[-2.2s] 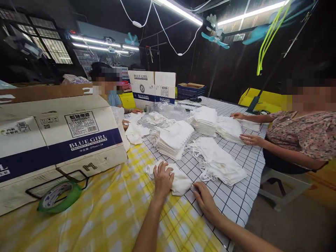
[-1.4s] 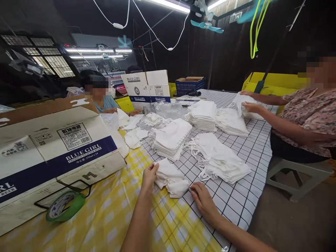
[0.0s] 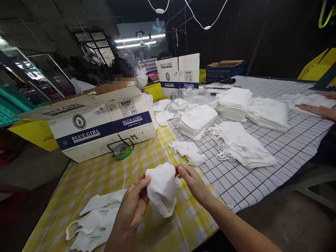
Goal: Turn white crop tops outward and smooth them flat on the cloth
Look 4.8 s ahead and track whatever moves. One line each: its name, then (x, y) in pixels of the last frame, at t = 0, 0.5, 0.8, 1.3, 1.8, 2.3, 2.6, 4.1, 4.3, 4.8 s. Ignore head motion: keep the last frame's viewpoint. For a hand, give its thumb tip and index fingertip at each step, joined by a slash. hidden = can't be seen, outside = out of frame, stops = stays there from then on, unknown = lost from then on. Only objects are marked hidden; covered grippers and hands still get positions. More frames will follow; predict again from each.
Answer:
white scalloped crop top with thin straps: (162, 188) (163, 195) (165, 197) (180, 192) (175, 194) (168, 201) (167, 201) (173, 197) (174, 200) (161, 197)
left hand: (151, 176)/(152, 173) (153, 186)/(155, 175) (154, 185)/(157, 176) (176, 201)/(179, 192) (161, 199)/(165, 195) (154, 197)/(155, 193) (153, 199)/(155, 196) (161, 177)/(161, 168) (162, 177)/(163, 172) (151, 171)/(153, 171)
right hand: (180, 166)/(174, 174) (179, 170)/(172, 175) (172, 179)/(172, 183) (182, 162)/(183, 162) (187, 163)/(187, 161) (186, 168)/(187, 169) (187, 170)/(185, 169) (182, 189)/(175, 187) (183, 187)/(178, 186) (178, 190)/(176, 193)

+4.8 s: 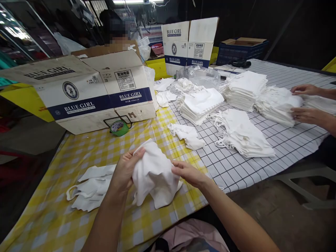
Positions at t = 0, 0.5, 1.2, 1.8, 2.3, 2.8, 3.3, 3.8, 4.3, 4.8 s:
white scalloped crop top with thin straps: (154, 175) (153, 186) (165, 177) (157, 164) (166, 192) (163, 188) (165, 189) (165, 190) (167, 192) (167, 193)
left hand: (145, 150)/(148, 150) (122, 165)/(126, 160) (143, 158)/(142, 157) (121, 176)/(121, 173) (133, 198)/(140, 192) (154, 186)/(154, 173) (171, 186)/(172, 171) (133, 207)/(127, 208) (132, 217)/(130, 225) (127, 222)/(131, 211)
right hand: (173, 171)/(170, 173) (189, 173)/(188, 174) (190, 162)/(192, 164) (196, 164)/(194, 164) (188, 169)/(187, 170) (143, 151)/(142, 149) (171, 148)/(174, 149) (198, 165)/(202, 170) (203, 189)/(210, 195) (205, 189)/(204, 182)

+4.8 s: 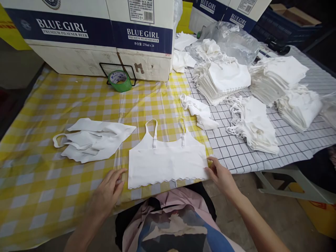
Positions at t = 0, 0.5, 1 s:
left hand: (124, 180)/(127, 171) (126, 180)/(134, 174) (126, 179)/(133, 174)
right hand: (208, 167)/(207, 161) (215, 170)/(204, 164) (210, 169)/(204, 167)

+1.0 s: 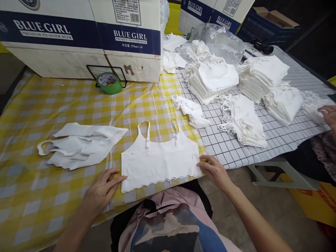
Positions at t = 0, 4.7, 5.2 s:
right hand: (203, 166)/(197, 166) (206, 127)/(206, 134) (206, 128)/(208, 123)

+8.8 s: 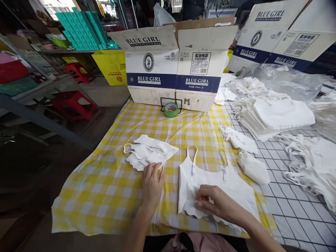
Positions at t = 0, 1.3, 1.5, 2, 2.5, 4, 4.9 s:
white scalloped crop top with thin straps: (151, 153) (153, 165) (153, 173) (153, 178) (150, 178) (141, 181) (144, 185)
left hand: (163, 170)/(162, 164) (150, 182)/(150, 184) (139, 194)/(137, 200) (140, 185)/(144, 181) (143, 188)/(140, 195) (148, 201)/(141, 196) (131, 187)/(133, 176)
right hand: (200, 203)/(199, 204) (169, 182)/(172, 185) (170, 194)/(174, 196) (165, 196)/(166, 192) (164, 179)/(164, 177) (161, 178)/(157, 176) (159, 181)/(155, 167)

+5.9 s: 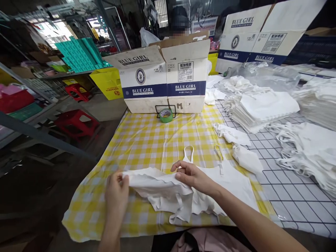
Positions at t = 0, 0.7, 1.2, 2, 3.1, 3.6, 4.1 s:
white scalloped crop top with thin straps: (163, 190) (169, 195) (170, 197) (171, 187) (176, 187) (165, 183) (154, 175)
right hand: (177, 175)/(173, 174) (177, 179)/(175, 176) (172, 170)/(176, 176) (178, 163)/(181, 168) (178, 162)/(180, 163) (174, 154)/(175, 154) (168, 140)/(173, 143)

